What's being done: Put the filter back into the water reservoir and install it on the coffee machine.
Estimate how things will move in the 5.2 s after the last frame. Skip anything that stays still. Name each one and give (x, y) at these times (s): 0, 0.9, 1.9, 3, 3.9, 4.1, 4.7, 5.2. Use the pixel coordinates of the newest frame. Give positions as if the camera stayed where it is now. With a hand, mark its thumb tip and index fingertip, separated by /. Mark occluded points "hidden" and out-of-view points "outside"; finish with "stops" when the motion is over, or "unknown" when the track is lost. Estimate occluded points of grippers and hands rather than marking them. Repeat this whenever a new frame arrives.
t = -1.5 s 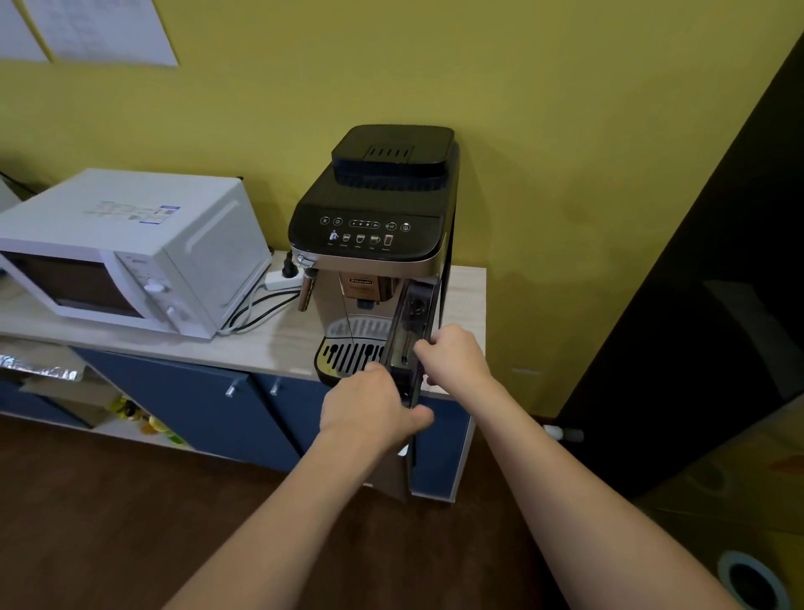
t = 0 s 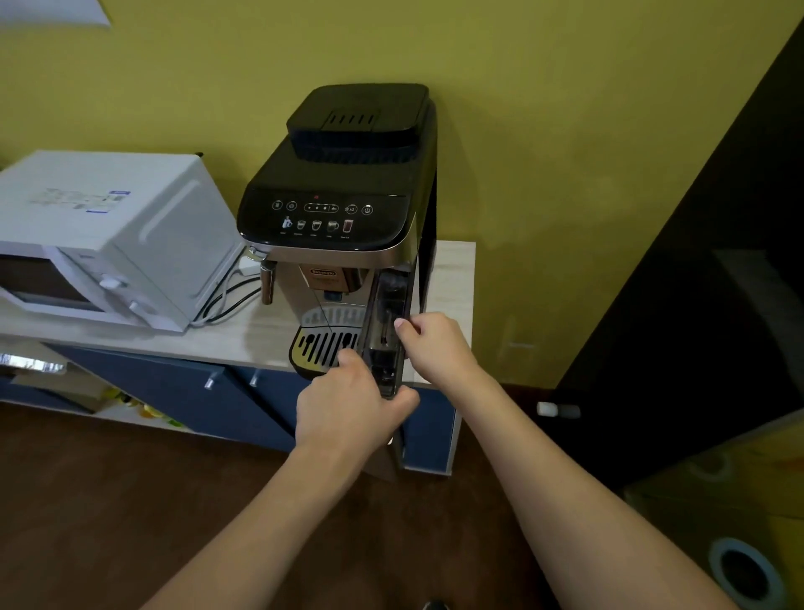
water reservoir with silver front panel: (383, 358) (380, 370) (376, 397) (369, 388) (387, 375) (385, 364) (384, 350) (375, 361)
left hand: (404, 378)/(360, 368) (391, 377)/(346, 368) (395, 376)/(359, 373) (384, 409)/(347, 401) (395, 397)/(363, 382) (392, 380)/(366, 373) (397, 348)/(364, 350) (364, 354)/(366, 350)
right hand: (398, 317)/(408, 348) (403, 433)/(402, 370) (362, 471)/(393, 403) (376, 470)/(400, 391) (398, 293)/(396, 308) (405, 291)/(393, 295) (402, 290)/(410, 298) (375, 362)/(404, 311)

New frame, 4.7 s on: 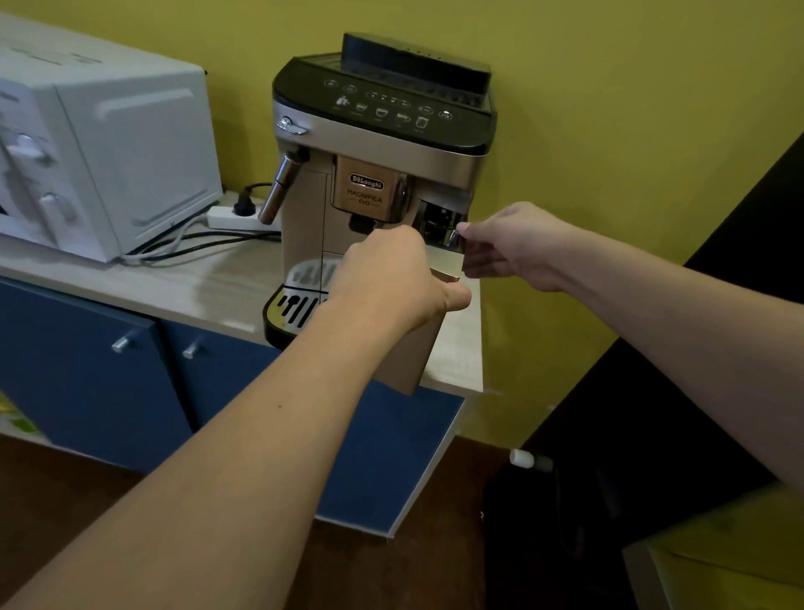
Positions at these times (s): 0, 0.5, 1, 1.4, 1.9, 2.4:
water reservoir with silver front panel: (423, 296) (418, 300) (426, 287) (431, 266) stops
left hand: (460, 279)/(415, 274) (409, 283)/(407, 284) (415, 259)/(413, 241) (413, 295)/(424, 225) (408, 282)/(427, 221) (418, 269)/(428, 222)
right hand: (454, 231)/(459, 247) (435, 286)/(461, 248) (454, 253)/(464, 247) (456, 224)/(474, 204) (450, 212)/(459, 209) (459, 232)/(476, 210)

